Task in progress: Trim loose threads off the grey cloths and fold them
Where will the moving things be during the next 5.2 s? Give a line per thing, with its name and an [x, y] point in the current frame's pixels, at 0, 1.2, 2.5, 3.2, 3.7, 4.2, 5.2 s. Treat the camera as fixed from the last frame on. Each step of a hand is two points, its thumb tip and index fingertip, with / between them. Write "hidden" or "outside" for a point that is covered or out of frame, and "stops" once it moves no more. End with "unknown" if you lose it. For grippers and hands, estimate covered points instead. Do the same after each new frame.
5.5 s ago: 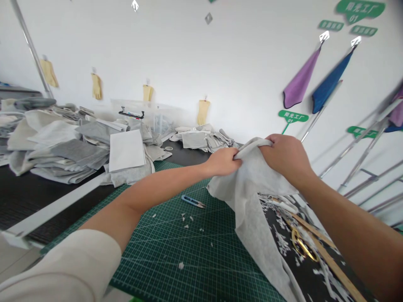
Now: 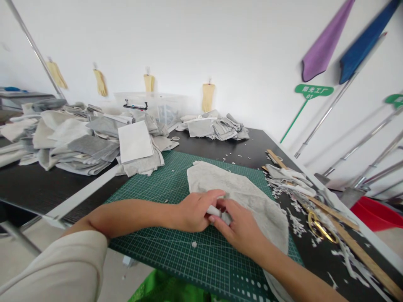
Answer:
light grey cloth: [246, 201] [239, 205] [238, 204] [238, 204] [237, 202] [240, 204] [240, 207]
left hand: [212, 217]/[223, 193] [209, 218]/[213, 213] [205, 221]/[209, 223] [206, 226]/[209, 225] [205, 229]/[208, 228] [200, 207]/[206, 208] [202, 193]/[205, 182]
right hand: [214, 217]/[215, 205] [217, 225]/[213, 221] [220, 228]/[223, 229] [219, 224]/[223, 226] [219, 227]/[214, 214] [222, 220]/[219, 221] [251, 186]/[251, 182]

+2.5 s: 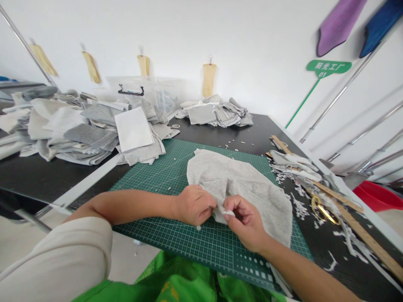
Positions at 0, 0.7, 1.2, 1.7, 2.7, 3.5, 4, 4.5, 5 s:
light grey cloth: [244, 190] [244, 190] [243, 188] [246, 190] [245, 193] [241, 186] [248, 182] [246, 186] [246, 188]
blue thread snips: hidden hidden hidden hidden hidden [186, 149] [211, 185] [210, 193] [208, 191]
left hand: [210, 207]/[213, 208] [210, 211]/[214, 210] [210, 214]/[213, 213] [205, 193]/[211, 195] [206, 180]/[208, 169] [189, 152]/[187, 148] [215, 195]/[213, 188] [217, 202]/[215, 197] [215, 199]/[213, 196]
right hand: [225, 213]/[228, 215] [225, 210]/[229, 211] [224, 213]/[218, 200] [227, 205]/[224, 206] [258, 172]/[257, 168] [241, 184]/[239, 181] [229, 189]/[225, 190] [218, 199]/[213, 205] [214, 200]/[209, 199]

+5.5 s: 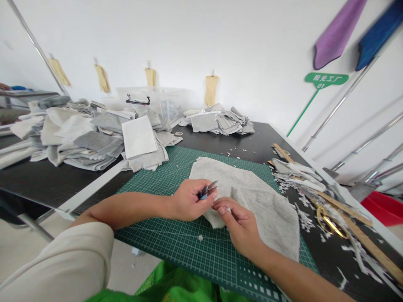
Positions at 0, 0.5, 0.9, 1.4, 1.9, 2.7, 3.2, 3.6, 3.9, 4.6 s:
light grey cloth: [248, 196] [245, 201] [245, 200] [248, 197] [246, 195] [247, 196] [224, 178] [223, 179] [219, 183] [218, 180]
blue thread snips: [207, 190] [188, 151] [194, 157] [214, 204] [213, 206] [184, 154] [163, 131] [163, 129] [187, 142] [216, 212]
left hand: [214, 195]/[212, 197] [189, 153]/[188, 156] [197, 159]/[193, 162] [223, 214]/[219, 208] [221, 211]/[213, 210] [195, 152]/[194, 160] [168, 125]/[170, 131] [169, 128]/[168, 133] [194, 144]/[192, 145] [225, 214]/[226, 208]
right hand: [221, 210]/[214, 211] [216, 215]/[211, 220] [214, 219]/[207, 220] [226, 204]/[223, 219] [225, 204]/[222, 213] [222, 215]/[227, 218] [250, 216]/[250, 217] [269, 213]/[270, 215] [264, 210]/[266, 209] [232, 209]/[236, 223]

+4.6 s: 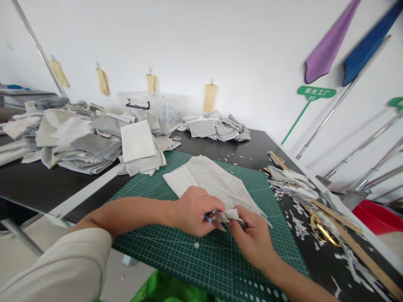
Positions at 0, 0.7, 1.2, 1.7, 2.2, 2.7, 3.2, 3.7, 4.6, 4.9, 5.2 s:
light grey cloth: [215, 186] [217, 191] [216, 192] [216, 193] [216, 192] [216, 192] [216, 192] [215, 193] [215, 192] [214, 203] [214, 204]
blue thread snips: [213, 218] [211, 232] [212, 217] [210, 218] [211, 230] [214, 223] [215, 223] [217, 222] [215, 222] [216, 198] [205, 165]
left hand: [222, 220]/[223, 214] [219, 222]/[224, 216] [220, 225]/[230, 213] [218, 226]/[216, 222] [217, 237]/[211, 233] [222, 229]/[216, 224] [227, 238]/[225, 218] [226, 230]/[230, 217] [222, 234]/[217, 227] [227, 207]/[217, 207] [213, 170]/[207, 173]
right hand: [228, 216]/[232, 230] [227, 224]/[234, 240] [226, 229]/[214, 223] [233, 227]/[222, 219] [232, 224]/[222, 221] [230, 230]/[223, 224] [230, 228]/[222, 229] [228, 227]/[221, 231] [229, 226]/[226, 233] [229, 230]/[228, 238] [236, 229]/[235, 239]

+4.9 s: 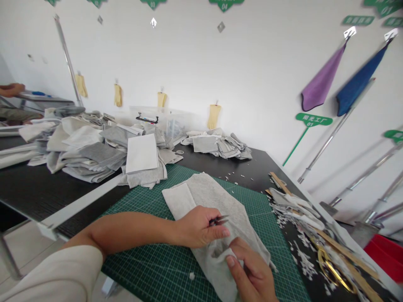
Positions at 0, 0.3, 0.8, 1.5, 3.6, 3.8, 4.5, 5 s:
light grey cloth: [214, 226] [214, 228] [210, 229] [209, 230] [264, 177] [259, 165] [234, 213] [217, 220]
blue thread snips: [218, 221] [207, 184] hidden hidden [169, 178] stops
left hand: [228, 233]/[217, 231] [215, 190]/[208, 191] [182, 174]/[176, 173] [182, 175]/[176, 173] [191, 117]/[193, 119] [195, 100]/[195, 104] [221, 153]/[221, 151] [233, 200]/[240, 179]
right hand: [230, 260]/[228, 270] [237, 260]/[236, 272] [239, 258]/[237, 269] [248, 255]/[243, 257] unknown

